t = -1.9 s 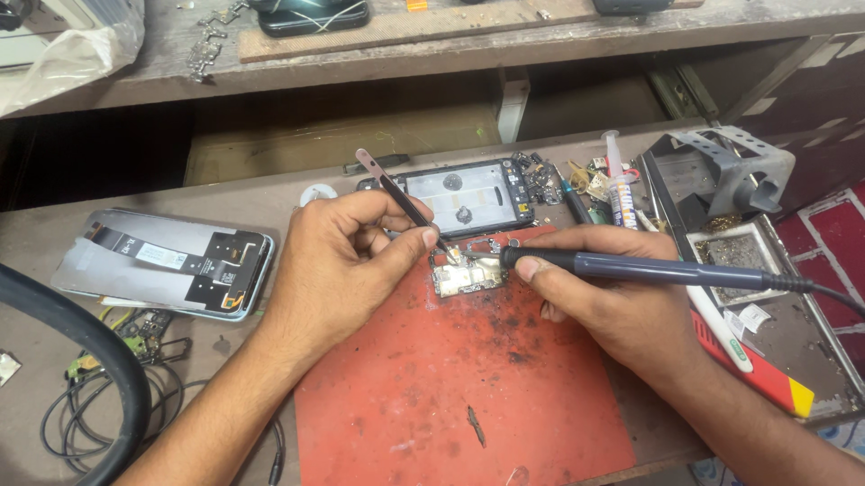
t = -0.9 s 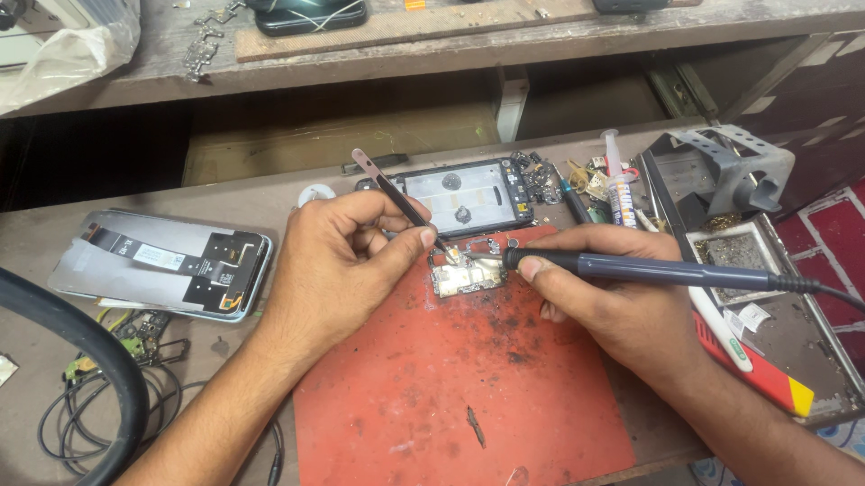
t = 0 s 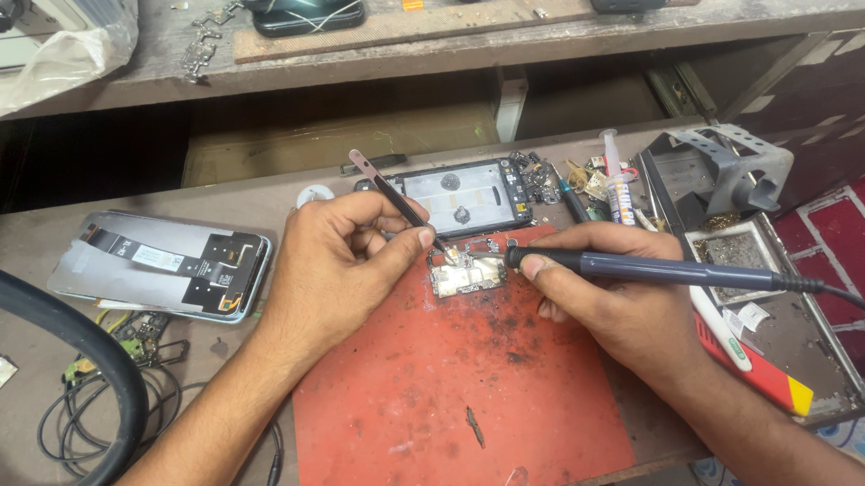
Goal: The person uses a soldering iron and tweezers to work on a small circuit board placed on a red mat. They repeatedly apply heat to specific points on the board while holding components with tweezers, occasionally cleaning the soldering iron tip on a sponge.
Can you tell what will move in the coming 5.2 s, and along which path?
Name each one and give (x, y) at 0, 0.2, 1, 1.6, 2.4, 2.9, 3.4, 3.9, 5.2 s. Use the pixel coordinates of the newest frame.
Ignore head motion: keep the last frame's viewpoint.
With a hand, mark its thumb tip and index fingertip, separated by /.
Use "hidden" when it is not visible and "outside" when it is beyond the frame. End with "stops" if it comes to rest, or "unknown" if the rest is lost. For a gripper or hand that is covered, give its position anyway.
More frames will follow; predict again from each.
dark blue soldering iron: (627, 267) (626, 267) (630, 267) (627, 267) (625, 266) (657, 264) (663, 264) (659, 263) (622, 269)
right hand: (533, 265)/(531, 254) (533, 267)/(531, 256) (536, 264)/(532, 256) (533, 265)/(532, 257) (532, 264)/(528, 253) (554, 254)/(549, 253) (558, 255)/(560, 257) (557, 251)/(559, 253) (530, 269)/(532, 252)

